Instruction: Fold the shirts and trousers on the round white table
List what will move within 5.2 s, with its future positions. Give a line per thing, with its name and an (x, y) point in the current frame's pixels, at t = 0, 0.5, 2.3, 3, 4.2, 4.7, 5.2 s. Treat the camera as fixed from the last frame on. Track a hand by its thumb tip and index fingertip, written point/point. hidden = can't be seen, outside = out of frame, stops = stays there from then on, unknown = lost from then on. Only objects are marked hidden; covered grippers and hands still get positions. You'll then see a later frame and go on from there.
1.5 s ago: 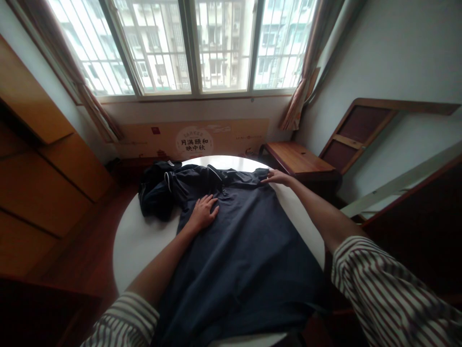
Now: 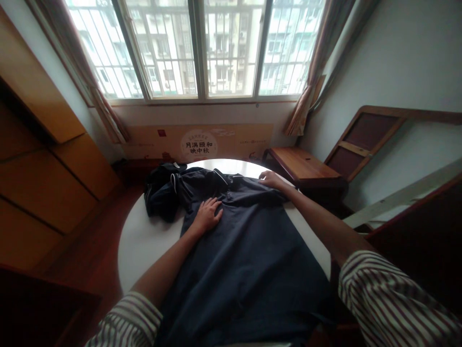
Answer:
navy polo shirt: (245, 251) hidden (235, 233) (234, 236) (237, 247) stops
left hand: (222, 211)/(222, 203) (221, 210)/(222, 203) (213, 195)/(215, 192) (167, 310)/(181, 306) (232, 228)/(233, 221) stops

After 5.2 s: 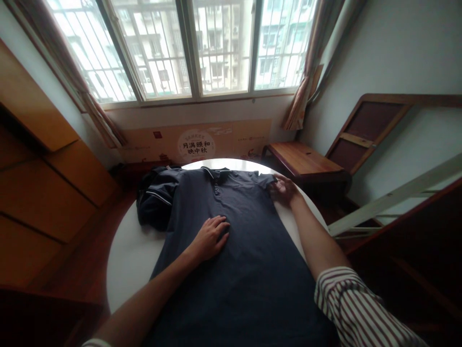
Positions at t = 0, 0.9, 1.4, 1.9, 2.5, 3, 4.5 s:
navy polo shirt: (237, 251) (235, 253) (235, 252) (236, 251) (228, 254) (227, 247) hidden
left hand: (227, 235)/(230, 226) (227, 235)/(231, 226) (227, 235)/(231, 226) (228, 235)/(231, 226) (220, 223)/(223, 218) (166, 182)/(154, 184) unknown
right hand: (270, 175)/(269, 177) (249, 180)/(246, 170) (251, 187)/(251, 182) (240, 188)/(243, 180) (249, 326)/(230, 280) outside/(237, 291) outside/(245, 315)

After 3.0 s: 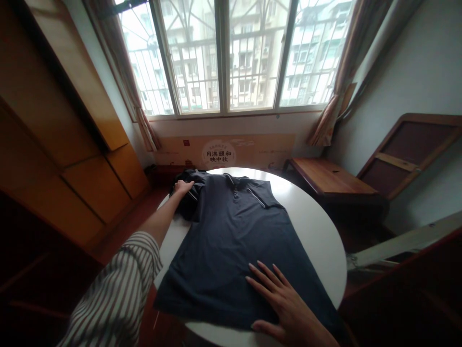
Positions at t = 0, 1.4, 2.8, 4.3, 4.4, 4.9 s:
navy polo shirt: (240, 246) hidden (244, 243) (259, 252) stops
crumpled dark navy garment: (187, 200) (187, 200) (187, 200) (187, 200) (187, 200) (188, 189)
right hand: (259, 330)/(246, 279) (268, 339)/(252, 300) unknown

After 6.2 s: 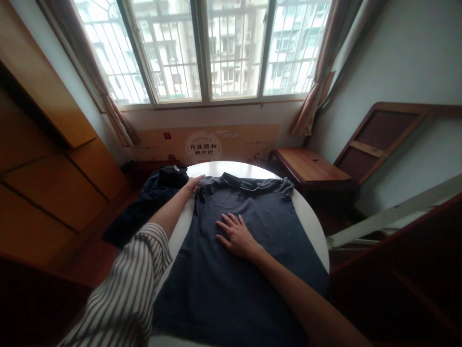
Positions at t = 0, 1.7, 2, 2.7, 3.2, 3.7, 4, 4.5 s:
navy polo shirt: hidden hidden (245, 260) (241, 259) (241, 250) (245, 256) stops
right hand: (217, 238)/(216, 223) (216, 237)/(216, 223) (215, 237)/(215, 223) (230, 209)/(228, 203) (230, 187)/(231, 181) (267, 183)/(271, 178) (279, 188)/(282, 188) (281, 189)/(282, 183)

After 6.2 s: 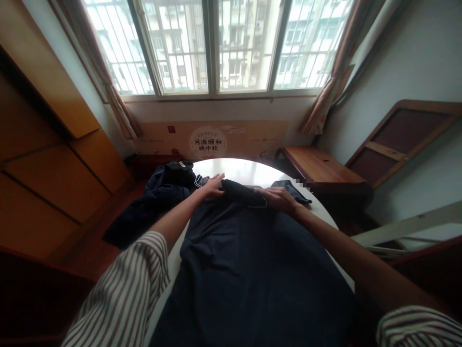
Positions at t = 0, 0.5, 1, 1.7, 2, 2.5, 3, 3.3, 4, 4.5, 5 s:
navy polo shirt: (251, 260) (251, 254) (249, 247) (249, 253) (249, 247) (246, 253) (245, 273) (244, 263) (243, 261) (240, 258) (239, 260)
left hand: (225, 192)/(226, 177) (217, 177)/(217, 174) (227, 178)/(226, 173) (175, 330)/(201, 322) (178, 314)/(192, 308) (151, 329)/(155, 336) (190, 217)/(190, 219) (194, 193)/(198, 191) (178, 176)/(177, 180) (194, 176)/(189, 175) (169, 175)/(166, 172)
right hand: (265, 196)/(253, 193) (273, 191)/(268, 191) unknown

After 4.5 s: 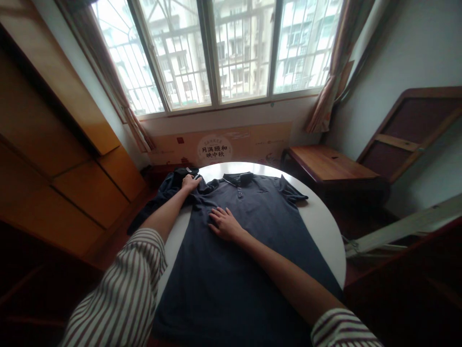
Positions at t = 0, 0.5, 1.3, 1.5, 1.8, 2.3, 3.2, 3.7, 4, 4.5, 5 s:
left hand: (200, 180)/(196, 180) (178, 180)/(176, 178) (195, 313)/(193, 300) outside outside (213, 240)/(218, 227) (226, 198)/(227, 196) (229, 185)/(227, 182) (229, 181)/(228, 178) (214, 179)/(213, 176) (206, 174)/(204, 174)
right hand: (209, 226)/(208, 216) (208, 227)/(207, 216) outside/(203, 311) outside/(226, 339) (247, 324)/(243, 317) unknown

